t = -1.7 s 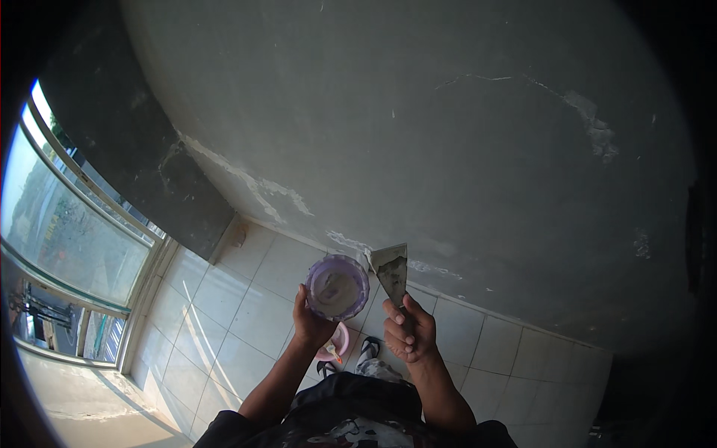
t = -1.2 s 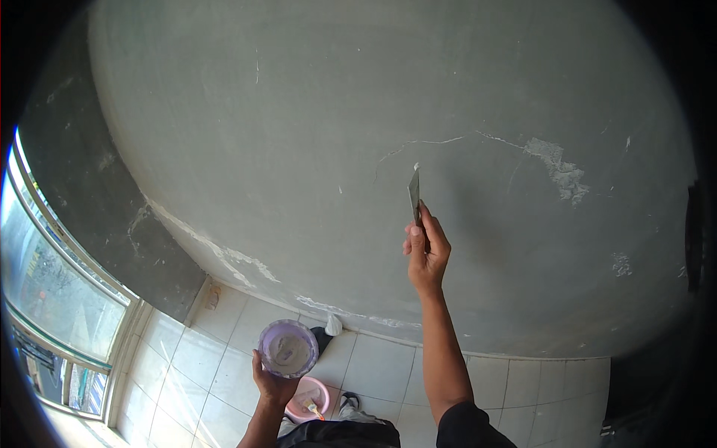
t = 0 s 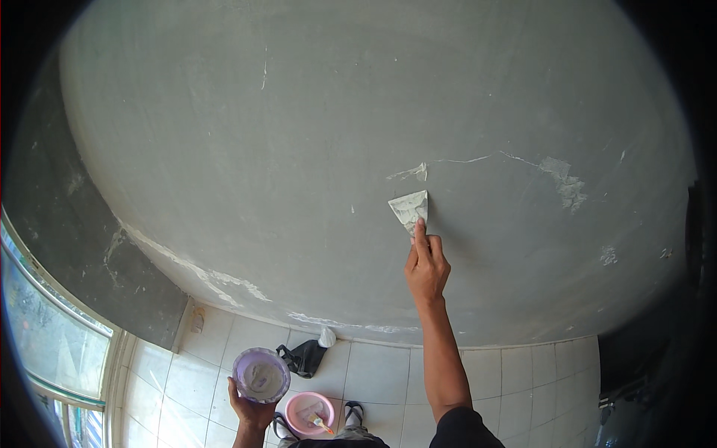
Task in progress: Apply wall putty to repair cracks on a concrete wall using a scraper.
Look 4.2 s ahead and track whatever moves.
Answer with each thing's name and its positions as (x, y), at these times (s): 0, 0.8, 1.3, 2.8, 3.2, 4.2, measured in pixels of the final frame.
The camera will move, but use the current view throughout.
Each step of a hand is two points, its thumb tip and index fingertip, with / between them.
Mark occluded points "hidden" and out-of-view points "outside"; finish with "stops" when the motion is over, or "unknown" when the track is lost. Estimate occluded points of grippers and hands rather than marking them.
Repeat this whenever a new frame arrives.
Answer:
purple plastic bowl of putty: (261, 375) (233, 381) (224, 376) (232, 380) (235, 380) (244, 379)
metal putty scraper: (414, 221) (426, 188) (403, 203) (420, 207) (421, 200) (425, 187)
left hand: (227, 379)/(256, 364) (201, 383)/(229, 370) (192, 377)/(218, 366) (200, 383)/(226, 369) unknown
right hand: (418, 240)/(422, 217) (409, 207)/(427, 189) (384, 220)/(404, 203) (411, 233)/(424, 210) (415, 224)/(425, 200) (427, 211)/(429, 187)

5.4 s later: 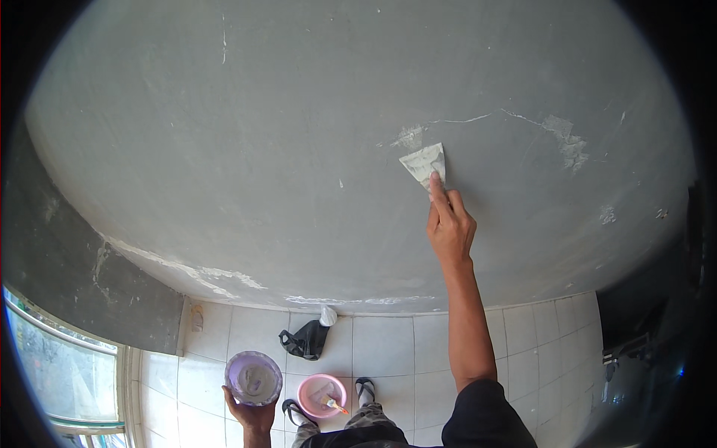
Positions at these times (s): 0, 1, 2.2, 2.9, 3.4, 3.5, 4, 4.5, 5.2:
purple plastic bowl of putty: (253, 379) (260, 380) (257, 383) (253, 383) (253, 382) (253, 379) (270, 367) (263, 374) (261, 371)
metal putty scraper: (430, 175) (427, 170) (428, 171) (409, 162) (391, 223) (396, 243) (423, 215) (407, 176) (405, 176)
left hand: (222, 388)/(245, 368) (227, 390)/(251, 370) (224, 395)/(247, 374) (222, 392)/(245, 372) (220, 394)/(244, 371) (220, 391)/(245, 369) (233, 377)/(262, 354) (229, 385)/(255, 362) (228, 382)/(253, 361)
right hand: (438, 199)/(435, 175) (434, 194)/(430, 171) (432, 191)/(432, 167) (420, 187)/(413, 162) (401, 243)/(404, 219) (400, 263)/(412, 235) (428, 236)/(441, 209) (413, 198)/(422, 170) (412, 198)/(421, 170)

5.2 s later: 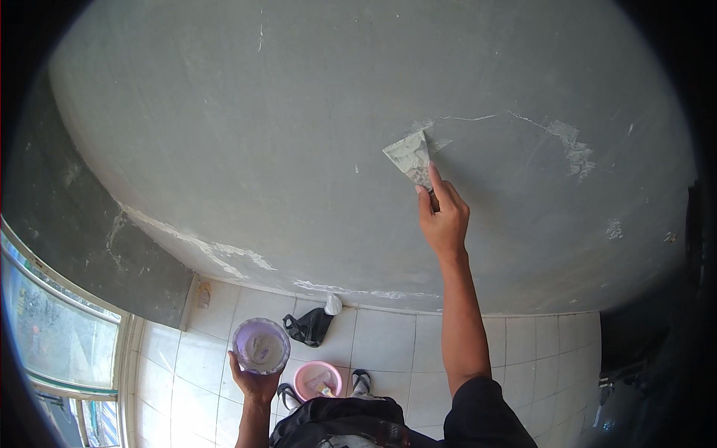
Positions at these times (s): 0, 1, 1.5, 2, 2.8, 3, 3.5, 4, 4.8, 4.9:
purple plastic bowl of putty: (261, 346) (260, 348) (261, 349) (265, 355) (262, 354) (257, 355) (255, 356) (254, 355) (244, 350) (245, 350)
metal putty scraper: (416, 167) (421, 154) (441, 184) (434, 151) (440, 157) (443, 167) (439, 170) (437, 159) (396, 176) (386, 190)
left hand: (227, 353)/(254, 335) (227, 354)/(254, 336) (228, 355)/(255, 338) (232, 361)/(259, 344) (228, 360)/(256, 343) (225, 362)/(252, 344) (222, 364)/(248, 346) (222, 363)/(249, 345) (211, 355)/(238, 339) (210, 354)/(237, 338)
right hand: (421, 189)/(431, 162) (426, 176)/(432, 151) (434, 205)/(449, 183) (441, 179)/(435, 147) (444, 193)/(435, 154) (444, 199)/(440, 162) (441, 202)/(439, 165) (436, 190)/(437, 153) (388, 197)/(405, 169) (377, 211)/(389, 184)

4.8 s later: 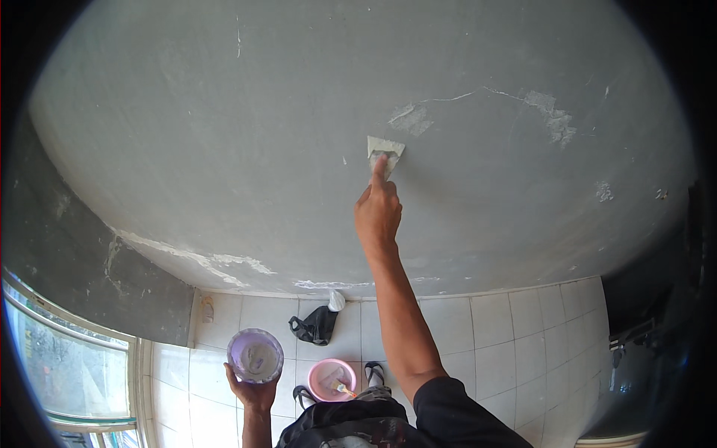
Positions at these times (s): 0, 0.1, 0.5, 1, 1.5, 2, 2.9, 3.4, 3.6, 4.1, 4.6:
purple plastic bowl of putty: (255, 356) (256, 356) (256, 354) (260, 351) (257, 348) (305, 313) (310, 335) (316, 324) (307, 331) (288, 345) (289, 346)
metal putty scraper: (382, 165) (373, 179) (393, 155) (401, 153) (344, 289) (376, 303) (337, 356) (339, 345) (369, 303) (425, 148) (414, 135)
left hand: (223, 365)/(248, 346) (222, 365)/(247, 345) (223, 365)/(248, 344) (226, 361)/(252, 339) (225, 358)/(250, 337) (263, 315)/(298, 297) (286, 349)/(292, 311) (285, 338)/(307, 312) (268, 337)/(298, 318) (254, 354)/(281, 335) (256, 354)/(282, 335)
right hand: (377, 186)/(390, 157) (367, 201)/(376, 173) (382, 177)/(393, 152) (391, 176)/(403, 147) (345, 297)/(355, 277) (391, 318)/(377, 302) (348, 361)/(347, 360) (357, 350)/(351, 355) (387, 310)/(374, 320) (427, 174)/(433, 150) (422, 156)/(419, 135)

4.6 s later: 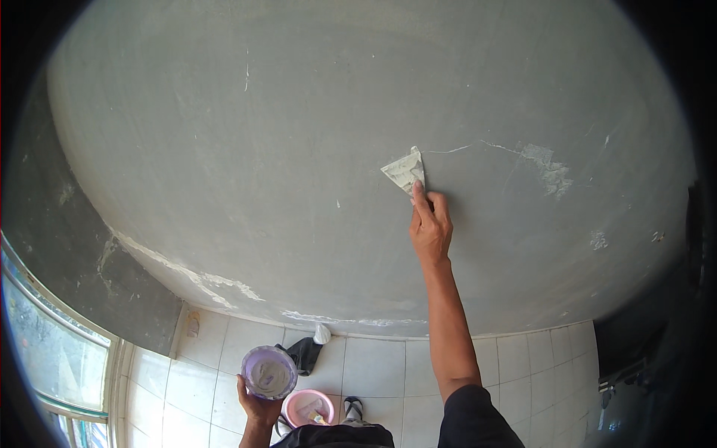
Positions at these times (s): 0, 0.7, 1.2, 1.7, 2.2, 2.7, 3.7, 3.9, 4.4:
purple plastic bowl of putty: (269, 373) (265, 373) (264, 372) (263, 371) (261, 372) (264, 374) (254, 381) stops
metal putty scraper: (411, 181) (422, 180) (422, 186) (422, 173) (439, 202) (432, 182) (427, 171) (448, 173) (447, 177)
left hand: (236, 376)/(264, 361) (232, 377)/(259, 361) (231, 377)/(258, 361) (229, 376)/(256, 360) (228, 377)/(255, 361) (231, 379)/(259, 363) (223, 387)/(248, 371) stops
right hand: (417, 202)/(416, 182) (425, 205)/(425, 181) (424, 209)/(427, 186) (423, 199)/(425, 177) (434, 229)/(452, 203) (445, 212)/(443, 189) (453, 198)/(432, 173) (467, 202)/(445, 174) (463, 205)/(445, 179)

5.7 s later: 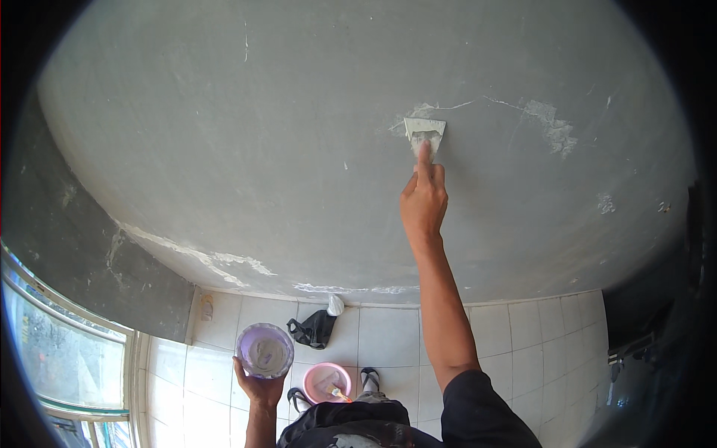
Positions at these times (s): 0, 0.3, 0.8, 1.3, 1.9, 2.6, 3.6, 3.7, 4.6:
purple plastic bowl of putty: hidden hidden (268, 351) (278, 334) (321, 333) (320, 337) (316, 343) (318, 344) (297, 342)
metal putty scraper: (425, 146) (398, 188) (427, 180) (434, 292) (342, 338) (320, 353) (326, 370) (325, 373) (433, 241)
right hand: (418, 175)/(426, 142) (395, 208)/(402, 178) (424, 204)/(428, 173) (443, 298)/(435, 284) (354, 351)/(345, 342) (328, 366)/(320, 360) (337, 380)/(329, 390) (336, 382)/(329, 395) (434, 263)/(417, 250)

